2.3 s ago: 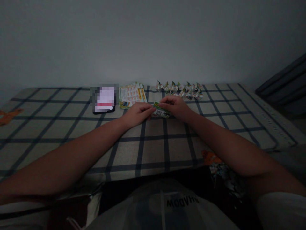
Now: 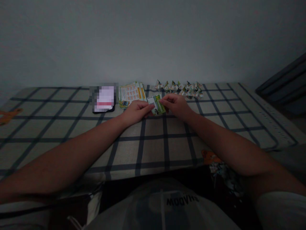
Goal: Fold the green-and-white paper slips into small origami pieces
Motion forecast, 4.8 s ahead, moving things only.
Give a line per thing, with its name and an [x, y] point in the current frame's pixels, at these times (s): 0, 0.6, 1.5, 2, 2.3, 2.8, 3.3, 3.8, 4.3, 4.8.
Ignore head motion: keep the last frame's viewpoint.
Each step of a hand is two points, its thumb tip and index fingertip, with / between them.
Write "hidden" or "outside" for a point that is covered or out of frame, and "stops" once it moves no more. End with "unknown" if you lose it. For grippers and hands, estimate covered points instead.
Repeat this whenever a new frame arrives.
green-and-white folded paper slip: [157, 105] [157, 103] [155, 102] [153, 102] [152, 98] [153, 105] [154, 111] [157, 119] [156, 119] [157, 112]
left hand: [156, 106]/[148, 117] [156, 109]/[150, 117] [154, 104]/[147, 115] [155, 109]/[148, 119] [155, 106]/[148, 117] [150, 100]/[147, 113] [152, 103]/[146, 113] [156, 111]/[153, 117] [156, 109]/[154, 115] [157, 109]/[153, 116]
right hand: [158, 100]/[162, 106] [159, 99]/[162, 104] [158, 99]/[160, 103] [156, 105]/[163, 111] [156, 104]/[159, 109] [156, 110]/[162, 113] [158, 110]/[165, 115] [158, 109]/[161, 113] [158, 108]/[167, 113] [160, 103]/[169, 110]

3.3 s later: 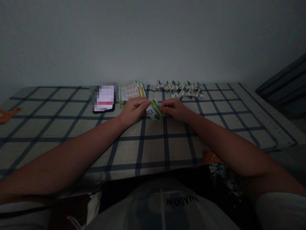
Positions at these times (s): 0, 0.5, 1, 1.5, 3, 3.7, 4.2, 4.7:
green-and-white folded paper slip: [154, 111] [157, 119] [157, 119] [158, 112] [156, 104] stops
left hand: [152, 103]/[146, 113] [156, 111]/[153, 117] [157, 109]/[154, 115] [157, 109]/[153, 115] [154, 105]/[152, 109] [156, 106]/[156, 108] [153, 108]/[160, 103] [154, 108]/[160, 102]
right hand: [158, 110]/[165, 115] [158, 109]/[161, 113] [158, 108]/[167, 113] [160, 103]/[169, 110] [159, 103]/[163, 103] [158, 104]/[165, 102] [159, 106]/[163, 103] [159, 105]/[162, 102]

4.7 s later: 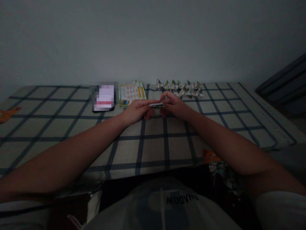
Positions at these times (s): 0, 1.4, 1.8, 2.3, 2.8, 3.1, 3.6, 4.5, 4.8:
green-and-white folded paper slip: [157, 105] [158, 109] [156, 109] [156, 111] [156, 115] [156, 118] [156, 121] [161, 110] [160, 107]
left hand: [154, 107]/[160, 102] [155, 104]/[150, 115] [154, 104]/[150, 113] [155, 105]/[158, 105] [154, 110]/[156, 110] [155, 110]/[152, 114] [153, 115]/[147, 119] [155, 107]/[151, 117] [154, 104]/[150, 114]
right hand: [159, 105]/[162, 101] [157, 104]/[163, 104] [158, 104]/[160, 102] [158, 105]/[161, 104] [156, 108]/[160, 108] [157, 110]/[165, 113] [157, 113]/[164, 115] [158, 101]/[161, 102] [158, 101]/[162, 102]

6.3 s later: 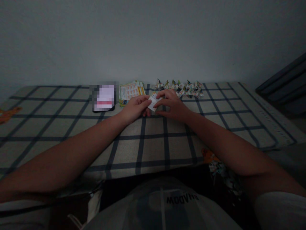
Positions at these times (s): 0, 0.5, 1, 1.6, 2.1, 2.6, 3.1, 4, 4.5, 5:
green-and-white folded paper slip: [153, 102] [156, 104] [156, 101] [155, 101] [157, 107] [157, 107] [157, 106] [158, 107] [158, 105] [160, 105]
left hand: [155, 102]/[153, 104] [155, 105]/[158, 102] [153, 104]/[157, 103] [154, 104]/[158, 104] [158, 109]/[159, 106] [157, 106]/[158, 110] [155, 105]/[154, 113] [155, 107]/[152, 116] [155, 106]/[156, 106] [156, 106]/[156, 107]
right hand: [155, 113]/[154, 108] [158, 103]/[158, 94] [159, 100]/[161, 92] [157, 110]/[157, 108] [160, 102]/[161, 103] stops

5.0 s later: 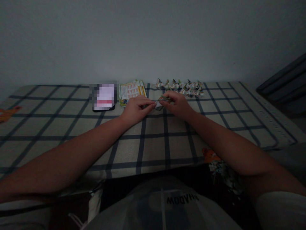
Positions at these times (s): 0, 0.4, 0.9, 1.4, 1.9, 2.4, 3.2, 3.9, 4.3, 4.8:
green-and-white folded paper slip: [160, 104] [161, 105] [160, 107] [158, 100] [157, 106] [157, 106] [158, 100] [157, 99] [155, 96] [154, 100]
left hand: [156, 105]/[156, 106] [157, 108]/[156, 110] [156, 112]/[156, 114] [154, 105]/[153, 109] [154, 111]/[148, 116] [155, 111]/[149, 116] [155, 105]/[153, 114] [156, 106]/[153, 112] [154, 103]/[153, 108] [154, 104]/[151, 112]
right hand: [159, 102]/[161, 103] [159, 103]/[160, 103] [158, 106]/[159, 105] [158, 102]/[157, 102] [156, 108]/[160, 111] [158, 102]/[166, 109] [157, 102]/[165, 107] [156, 105]/[165, 106] [156, 106]/[163, 110] [156, 107]/[164, 110]

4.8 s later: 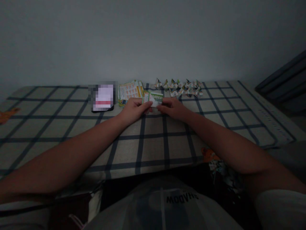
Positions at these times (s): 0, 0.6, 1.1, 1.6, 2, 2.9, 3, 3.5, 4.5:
left hand: [153, 104]/[150, 112] [153, 103]/[149, 107] [152, 102]/[150, 108] [151, 96]/[151, 94] [146, 90]/[152, 103] [151, 97]/[150, 99] [151, 96]/[150, 99] [155, 103]/[154, 104] [154, 101]/[154, 101]
right hand: [155, 107]/[163, 110] [155, 106]/[160, 105] [156, 105]/[162, 105] [161, 99]/[160, 97] [160, 103]/[154, 102] [159, 107]/[155, 104] [158, 108]/[155, 104] [156, 106]/[159, 105] [158, 100]/[158, 102]

